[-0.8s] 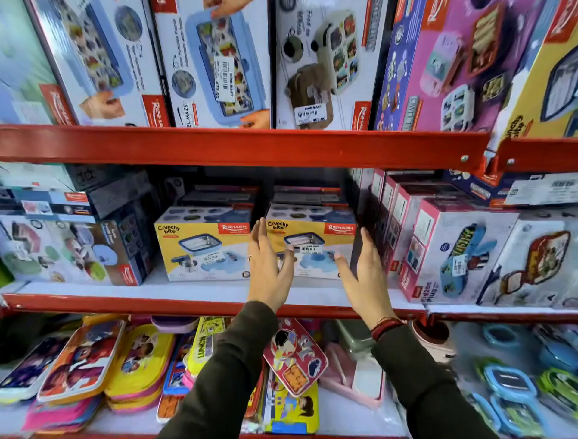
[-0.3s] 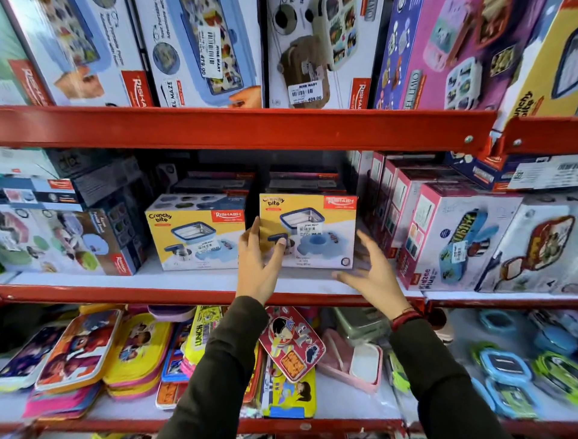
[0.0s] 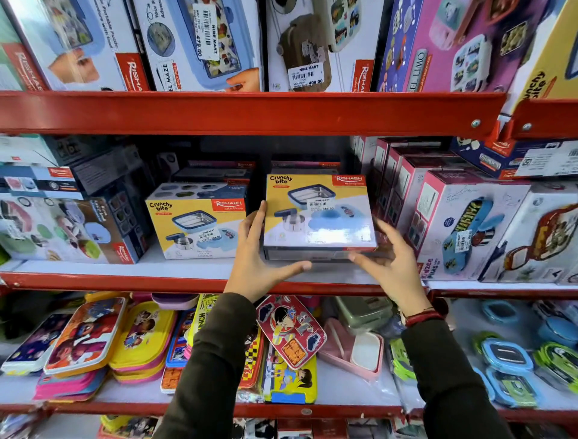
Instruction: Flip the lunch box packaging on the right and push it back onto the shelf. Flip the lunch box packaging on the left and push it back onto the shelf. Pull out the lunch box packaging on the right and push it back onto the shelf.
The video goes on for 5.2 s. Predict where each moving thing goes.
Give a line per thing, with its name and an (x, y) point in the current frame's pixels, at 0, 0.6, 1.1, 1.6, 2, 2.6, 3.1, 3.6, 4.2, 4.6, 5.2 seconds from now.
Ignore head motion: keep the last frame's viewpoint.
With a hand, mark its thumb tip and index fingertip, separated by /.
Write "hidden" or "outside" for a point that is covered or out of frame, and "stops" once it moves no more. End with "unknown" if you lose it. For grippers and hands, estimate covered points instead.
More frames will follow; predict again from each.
Crunchy Bite lunch box carton: (319, 215) (319, 223) (312, 226) (314, 219) (306, 222) stops
Crunchy Bite lunch box carton: (199, 221) (199, 221) (199, 221) (199, 221) (199, 221) (185, 219) (181, 215) (189, 222) (195, 220) (190, 226) (189, 241)
left hand: (309, 263)/(265, 203) (281, 232)/(265, 213) (278, 237)/(267, 214) (272, 237)/(256, 212) (211, 232)/(202, 212) (182, 257)/(154, 218) (154, 243)/(140, 206) (153, 227)/(145, 213) (142, 222)/(144, 203) (123, 225)/(138, 210) (113, 246)/(123, 226)
right hand: (350, 257)/(369, 220) (354, 249)/(370, 224) (347, 251)/(360, 220) (347, 246)/(369, 214) (272, 244)/(276, 222) (228, 263)/(252, 222) (224, 225)/(239, 215) (228, 237)/(244, 217) (231, 237)/(244, 207) (225, 245)/(236, 217) (223, 268)/(231, 231)

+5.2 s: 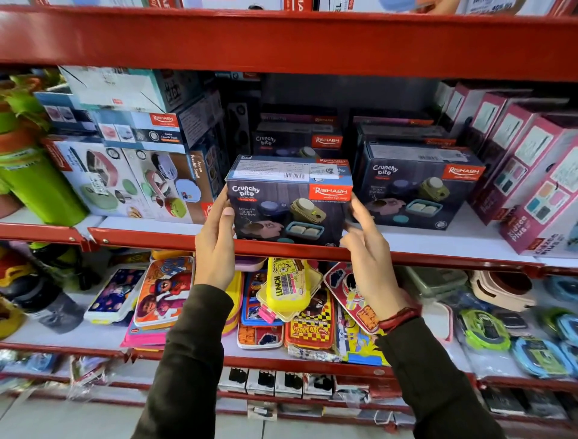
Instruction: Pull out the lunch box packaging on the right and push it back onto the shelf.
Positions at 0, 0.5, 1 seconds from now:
Crunchy Bite lunch box carton: (289, 201) (271, 205) (271, 205)
left hand: (228, 204)/(229, 182) (303, 219)/(291, 190) (389, 185)/(362, 171)
right hand: (346, 233)/(349, 191) (426, 231)/(431, 197) (487, 197)/(482, 178)

